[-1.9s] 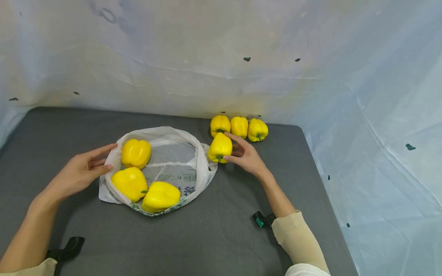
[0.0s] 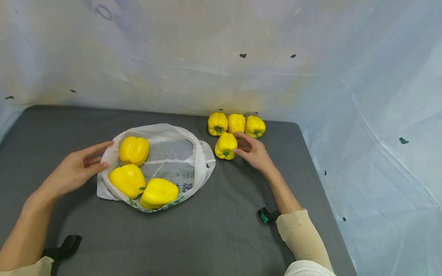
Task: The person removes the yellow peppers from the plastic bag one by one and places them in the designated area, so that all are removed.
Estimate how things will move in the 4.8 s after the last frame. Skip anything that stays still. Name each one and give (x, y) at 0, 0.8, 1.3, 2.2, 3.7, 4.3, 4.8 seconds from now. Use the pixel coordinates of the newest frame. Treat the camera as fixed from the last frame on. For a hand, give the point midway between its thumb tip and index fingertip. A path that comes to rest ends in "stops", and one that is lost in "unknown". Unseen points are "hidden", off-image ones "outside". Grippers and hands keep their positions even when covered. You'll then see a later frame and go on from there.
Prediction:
yellow bell pepper: (160, 193) (160, 193) (160, 193) (160, 193) (158, 192) (167, 180) (176, 169)
right hand: (232, 142) (222, 142) (202, 150) (173, 170) (155, 192) (165, 179) (174, 167)

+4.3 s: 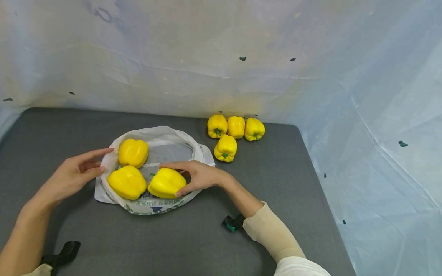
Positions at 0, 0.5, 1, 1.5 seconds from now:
yellow bell pepper: (166, 183) (176, 172) (186, 163) (197, 154)
right hand: (164, 182) (174, 170) (185, 160) (197, 152)

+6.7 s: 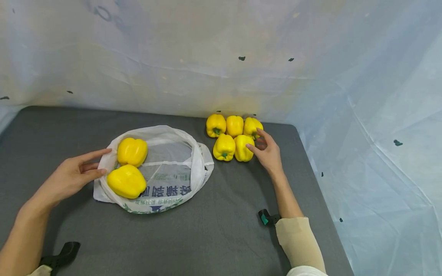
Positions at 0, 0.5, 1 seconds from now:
right hand: (249, 137) (245, 130) (227, 128)

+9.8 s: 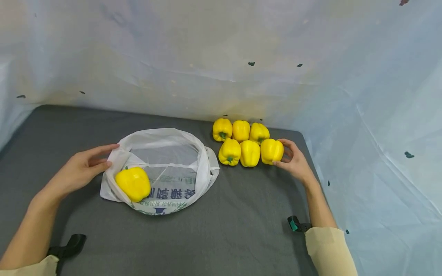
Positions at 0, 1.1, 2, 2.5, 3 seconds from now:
right hand: (274, 151) (270, 155) (266, 145) (248, 150) (220, 158)

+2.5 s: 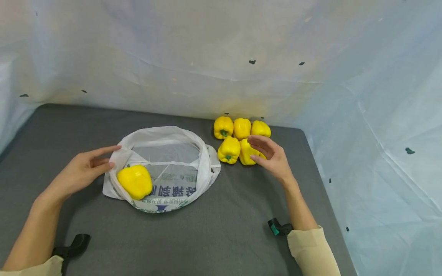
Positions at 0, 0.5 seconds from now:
right hand: (249, 148) (221, 155)

